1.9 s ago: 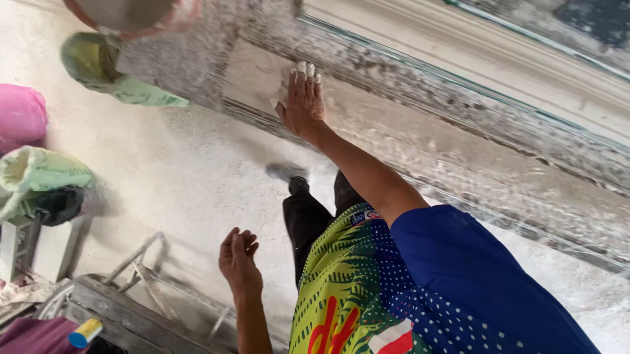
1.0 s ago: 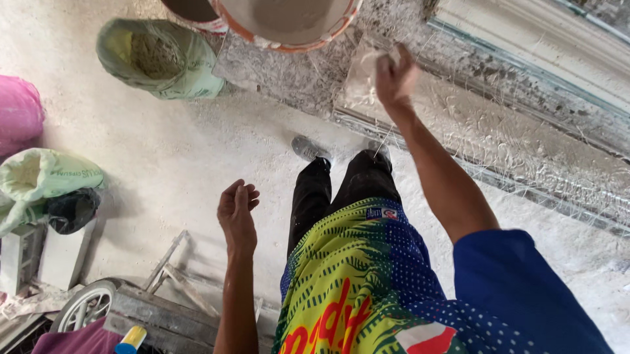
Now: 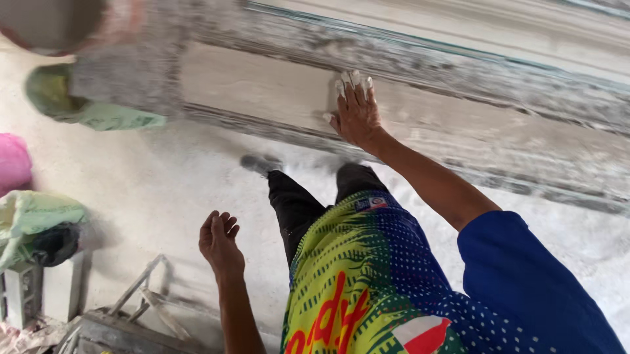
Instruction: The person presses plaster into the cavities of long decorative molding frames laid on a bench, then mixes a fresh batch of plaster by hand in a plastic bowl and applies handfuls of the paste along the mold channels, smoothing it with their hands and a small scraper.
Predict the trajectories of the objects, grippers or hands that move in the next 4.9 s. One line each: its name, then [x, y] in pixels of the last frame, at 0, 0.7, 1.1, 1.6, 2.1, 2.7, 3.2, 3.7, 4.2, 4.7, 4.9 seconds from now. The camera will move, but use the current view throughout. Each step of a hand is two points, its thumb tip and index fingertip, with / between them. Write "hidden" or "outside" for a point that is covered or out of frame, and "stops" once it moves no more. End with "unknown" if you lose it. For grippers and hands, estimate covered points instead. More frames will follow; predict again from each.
left hand: [215, 219]/[218, 214] [430, 260]/[425, 251] [525, 278]/[515, 269] outside outside outside outside [497, 295]/[487, 285] [363, 259]/[360, 252] [229, 240]/[229, 234] [195, 201]/[199, 195]
right hand: [331, 121]/[339, 94] [567, 169]/[588, 142] outside outside outside outside outside [581, 158]/[595, 133] [382, 52]/[388, 71] [171, 15]/[195, 30] [206, 22]/[218, 36]

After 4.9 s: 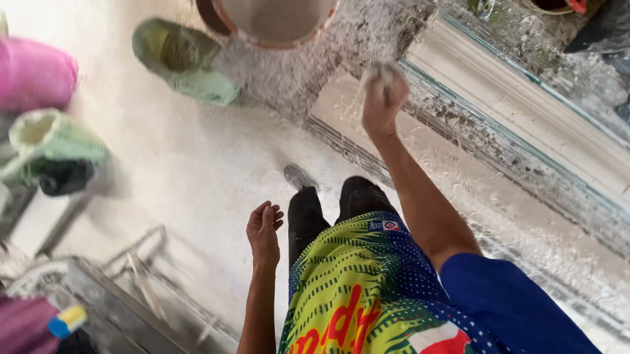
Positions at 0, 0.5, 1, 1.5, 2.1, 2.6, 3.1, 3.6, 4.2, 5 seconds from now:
scraper with yellow and black handle: [482, 8] [482, 8] [405, 89] [328, 171] [326, 166] [380, 230] [347, 220] [357, 195] [426, 246] [564, 340]
left hand: [269, 210]/[271, 204] [226, 151]/[229, 147] [277, 138]/[276, 131] [291, 165]/[294, 160] [295, 139]/[302, 136] [296, 149]/[313, 145] [354, 157]/[370, 148] [323, 155]/[345, 157] [387, 199]/[413, 200] [540, 307]/[574, 311]
right hand: [359, 73]/[362, 87] [475, 27]/[510, 15] unknown

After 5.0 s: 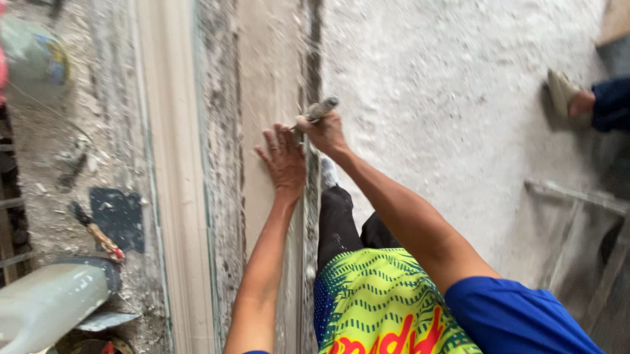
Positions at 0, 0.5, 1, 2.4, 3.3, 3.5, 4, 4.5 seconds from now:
scraper with yellow and black handle: [315, 113] outside outside outside outside outside outside outside
left hand: [301, 139]/[282, 116] [300, 2]/outside outside outside outside outside outside outside
right hand: [296, 114]/[302, 118] outside outside outside outside outside outside outside

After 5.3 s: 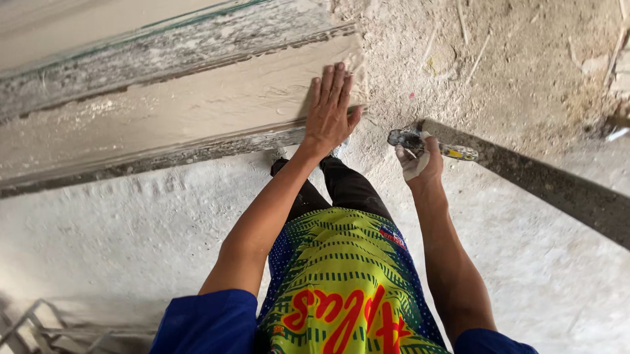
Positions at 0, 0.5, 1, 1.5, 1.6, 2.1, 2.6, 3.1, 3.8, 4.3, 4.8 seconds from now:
scraper with yellow and black handle: [433, 147] [413, 72] [361, 12] outside outside outside outside outside outside outside outside
left hand: [364, 104]/[349, 68] [327, 99]/[302, 70] [297, 128]/[280, 108] [390, 72]/[365, 37] [395, 65]/[369, 29] [396, 44]/[364, 14] [364, 2]/outside [230, 32]/[214, 26] [40, 93]/[32, 78] outside outside
right hand: [430, 132]/[420, 131] [405, 66]/[395, 62] [347, 20]/[343, 10] outside outside outside outside outside outside outside outside

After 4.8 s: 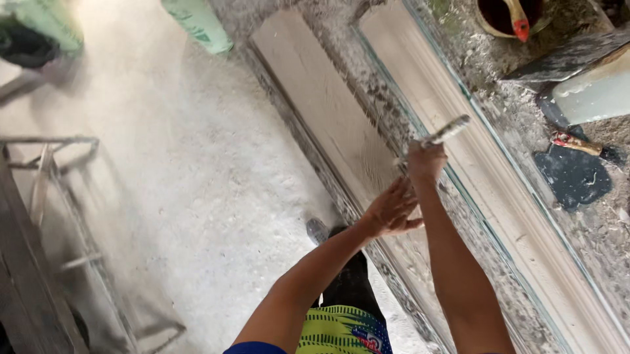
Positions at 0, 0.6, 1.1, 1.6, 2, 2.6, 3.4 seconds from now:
scraper with yellow and black handle: [435, 139] [353, 28] [354, 32] [382, 30] [385, 129] [388, 131] [337, 5]
left hand: [426, 222]/[427, 189] [347, 102]/[349, 75] [303, 67]/[297, 57] [307, 54]/[300, 32] [303, 78]/[299, 57] [270, 74]/[264, 54] [239, 61]/[258, 68]
right hand: [416, 139]/[427, 141] [331, 25]/[344, 29] [335, 38]/[339, 40] [358, 27]/[363, 27] [375, 128]/[370, 129] [369, 126]/[363, 133] outside/[358, 4]

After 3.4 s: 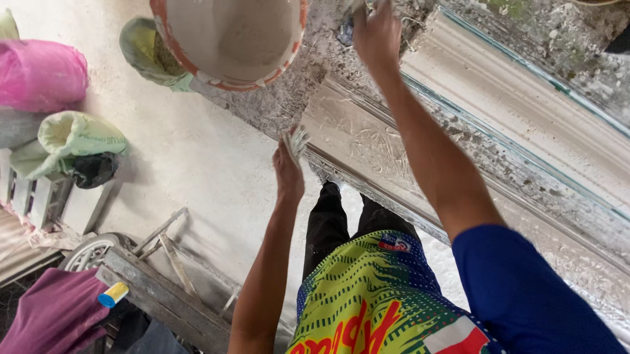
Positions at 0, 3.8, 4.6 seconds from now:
scraper with yellow and black handle: [352, 18] hidden [340, 29]
bunch of reinforcing fiber strands: hidden outside [229, 98]
right hand: [355, 2]/[376, 0] outside [253, 110]/[245, 116]

